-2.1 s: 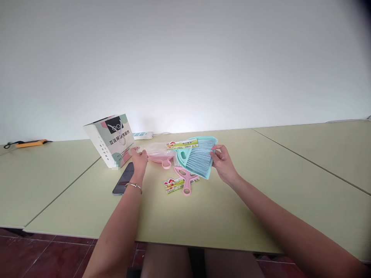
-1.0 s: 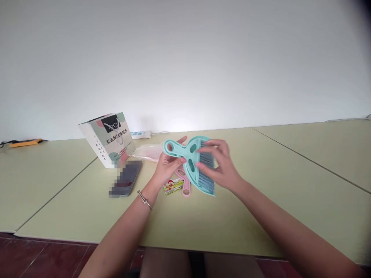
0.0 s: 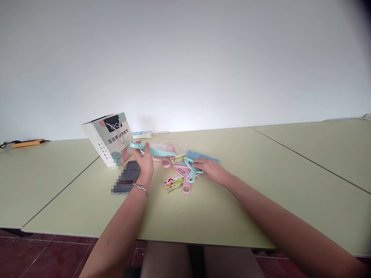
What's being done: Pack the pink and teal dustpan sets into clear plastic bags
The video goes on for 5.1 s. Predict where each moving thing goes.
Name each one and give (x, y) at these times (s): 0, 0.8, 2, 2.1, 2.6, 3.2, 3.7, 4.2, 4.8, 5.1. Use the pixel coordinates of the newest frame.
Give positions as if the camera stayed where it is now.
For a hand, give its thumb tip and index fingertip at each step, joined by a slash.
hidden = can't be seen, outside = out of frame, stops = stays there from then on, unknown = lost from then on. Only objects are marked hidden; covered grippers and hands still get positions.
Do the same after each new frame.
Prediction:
teal dustpan: (155, 151) (190, 155) (201, 147) (202, 146) (206, 144) (186, 147) (172, 144) (186, 145) (199, 162) (194, 170)
teal hand brush: (197, 162) (198, 167) (198, 167) (198, 167) (198, 167) (198, 167) (194, 163) (203, 151) (200, 160) (194, 168)
yellow-green label card: (178, 160) hidden (177, 165) (173, 161) (172, 159) (168, 165) (168, 165) hidden hidden hidden
left hand: (148, 142)/(140, 141) (167, 145)/(174, 147) (172, 163)/(170, 166) (168, 158)/(167, 161) (164, 156)/(163, 155) (170, 147)/(171, 145) (156, 148)/(155, 140) (175, 152)/(176, 144) (191, 161)/(187, 156) (189, 160)/(186, 156)
right hand: (204, 169)/(191, 170) (206, 149)/(206, 152) (216, 146)/(218, 148) (217, 145)/(218, 148) (221, 143)/(223, 147) (207, 152)/(202, 149) (207, 167)/(204, 168) (217, 142)/(216, 151) (208, 148)/(211, 157) (200, 154)/(197, 157)

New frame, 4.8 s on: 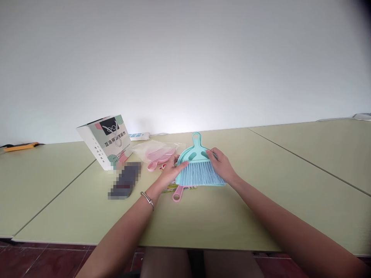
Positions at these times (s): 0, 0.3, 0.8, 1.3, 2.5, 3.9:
teal dustpan: (198, 164) (193, 172) (190, 177) (192, 181) (162, 150) (185, 171)
teal hand brush: (198, 163) (193, 170) (188, 171) (191, 179) (162, 150) (184, 167)
pink hand brush: (180, 191) (180, 191) hidden hidden (190, 173) (204, 165)
left hand: (190, 163)/(186, 158) (188, 163)/(185, 158) (184, 159)/(182, 161) (186, 162)/(185, 167) (147, 149)/(149, 147) (184, 156)/(185, 160)
right hand: (207, 150)/(210, 159) (198, 156)/(196, 159) (196, 161)/(193, 147) (193, 165)/(187, 162) (199, 178)/(197, 179) (210, 151)/(208, 153)

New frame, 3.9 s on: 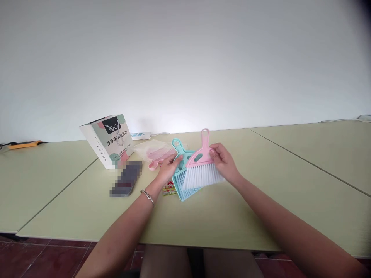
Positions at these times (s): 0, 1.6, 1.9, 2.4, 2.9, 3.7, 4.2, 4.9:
teal dustpan: (184, 170) (154, 144) (154, 145) (187, 170) (188, 173) (199, 167) (195, 171) (202, 166)
teal hand brush: (183, 166) (153, 145) (154, 146) (186, 168) (187, 170) (199, 167) (195, 171) (202, 166)
pink hand brush: (203, 164) (228, 175) stops
yellow-green label card: hidden (168, 167) (183, 162) (189, 176) (188, 174) (200, 162) (197, 166) (203, 162)
clear plastic bag: (155, 149) (155, 149) (155, 149) (155, 149) (155, 149) (157, 148) (163, 149) (180, 147)
left hand: (183, 156)/(184, 159) (138, 149)/(139, 146) (139, 148)/(140, 146) (181, 154)/(181, 155) (187, 169)/(186, 158) (160, 158)/(160, 155) (155, 159)/(157, 162) (173, 159)/(174, 162)
right hand: (210, 151)/(208, 153) (165, 170)/(166, 163) (179, 163)/(180, 160) (182, 177)/(192, 172) (186, 169)/(193, 157) (201, 161)/(202, 159) (197, 164)/(198, 161) (202, 160)/(204, 158)

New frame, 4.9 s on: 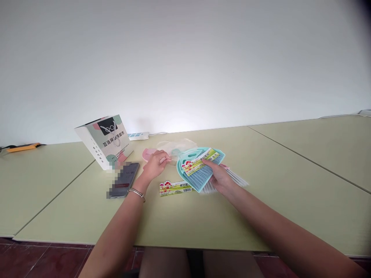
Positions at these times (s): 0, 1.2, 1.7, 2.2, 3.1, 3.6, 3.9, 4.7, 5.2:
teal dustpan: (199, 166) (211, 155) (217, 150) (216, 152) (198, 170) (197, 169) (196, 170) (200, 157) (192, 162)
teal hand brush: (199, 166) (210, 155) (216, 150) (216, 152) (197, 170) (197, 169) (196, 170) (200, 156) (191, 161)
yellow-green label card: (201, 161) (213, 152) (221, 148) (220, 150) (200, 166) (200, 165) (197, 165) (204, 156) (193, 159)
clear plastic bag: (176, 148) (162, 146) (168, 177) (169, 156) (168, 155) (171, 154) (180, 155) (194, 147) (187, 151)
left hand: (171, 159)/(171, 163) (157, 149)/(156, 151) (155, 156)/(154, 162) (166, 172)/(170, 166) (159, 158)/(161, 160) (168, 159)/(170, 161) (179, 160)/(181, 163) (168, 148)/(162, 144) (185, 168)/(183, 157)
right hand: (200, 160)/(201, 158) (213, 152)/(215, 149) (221, 148)/(221, 145) (221, 150)/(222, 148) (201, 163)/(198, 161) (200, 163)/(199, 160) (196, 162)/(196, 159) (205, 157)/(208, 153) (202, 156)/(205, 158)

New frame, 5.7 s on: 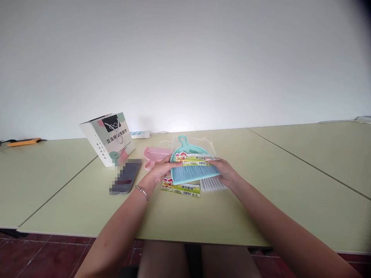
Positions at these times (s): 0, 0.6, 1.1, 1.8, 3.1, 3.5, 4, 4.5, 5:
teal dustpan: (192, 163) (188, 154) (190, 153) (190, 151) (192, 151) (190, 147) (185, 147) (188, 145) (209, 141)
teal hand brush: (191, 162) (187, 154) (189, 153) (190, 150) (192, 148) (189, 146) (185, 146) (188, 143) (209, 139)
yellow-green label card: (194, 160) (189, 153) (191, 151) (192, 152) (192, 154) (190, 154) (185, 151) (189, 151) (208, 144)
clear plastic bag: (192, 151) (188, 152) (190, 152) (191, 152) (193, 152) (190, 149) (186, 149) (188, 147) (210, 142)
left hand: (184, 165)/(181, 153) (181, 163)/(181, 155) (180, 167)/(181, 149) (177, 158)/(176, 151) (184, 169)/(182, 155) (178, 155)/(176, 157) (173, 152)/(171, 154) (176, 153)/(176, 150) (177, 152)/(176, 144)
right hand: (204, 160)/(204, 160) (202, 158)/(203, 160) (203, 160)/(204, 157) (202, 162)/(201, 156) (204, 157)/(202, 155) (200, 159)/(207, 146) (199, 162)/(196, 158) (205, 156)/(210, 143) (223, 146)/(226, 148)

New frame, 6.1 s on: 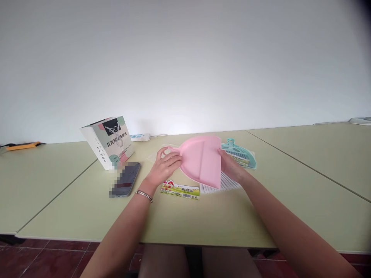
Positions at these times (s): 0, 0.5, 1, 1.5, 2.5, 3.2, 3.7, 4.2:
pink dustpan: (201, 160) (188, 166) (179, 160) (174, 157) (171, 157) (203, 189) (200, 187) (206, 173)
pink hand brush: (225, 181) (225, 181) (213, 174) (212, 175) (221, 184) (199, 183) (197, 183) (204, 170)
left hand: (175, 162)/(184, 166) (176, 154)/(175, 154) (169, 157)/(169, 152) (163, 154)/(162, 151) (159, 150)/(158, 151) (200, 171)/(199, 166) (193, 164)/(193, 169) (183, 166)/(181, 168)
right hand: (217, 148)/(210, 151) (200, 161)/(196, 163) (213, 164)/(217, 166) (209, 165)/(215, 166) (208, 174)/(216, 172) (197, 165)/(200, 158) (196, 166)/(197, 168) (204, 159)/(204, 160)

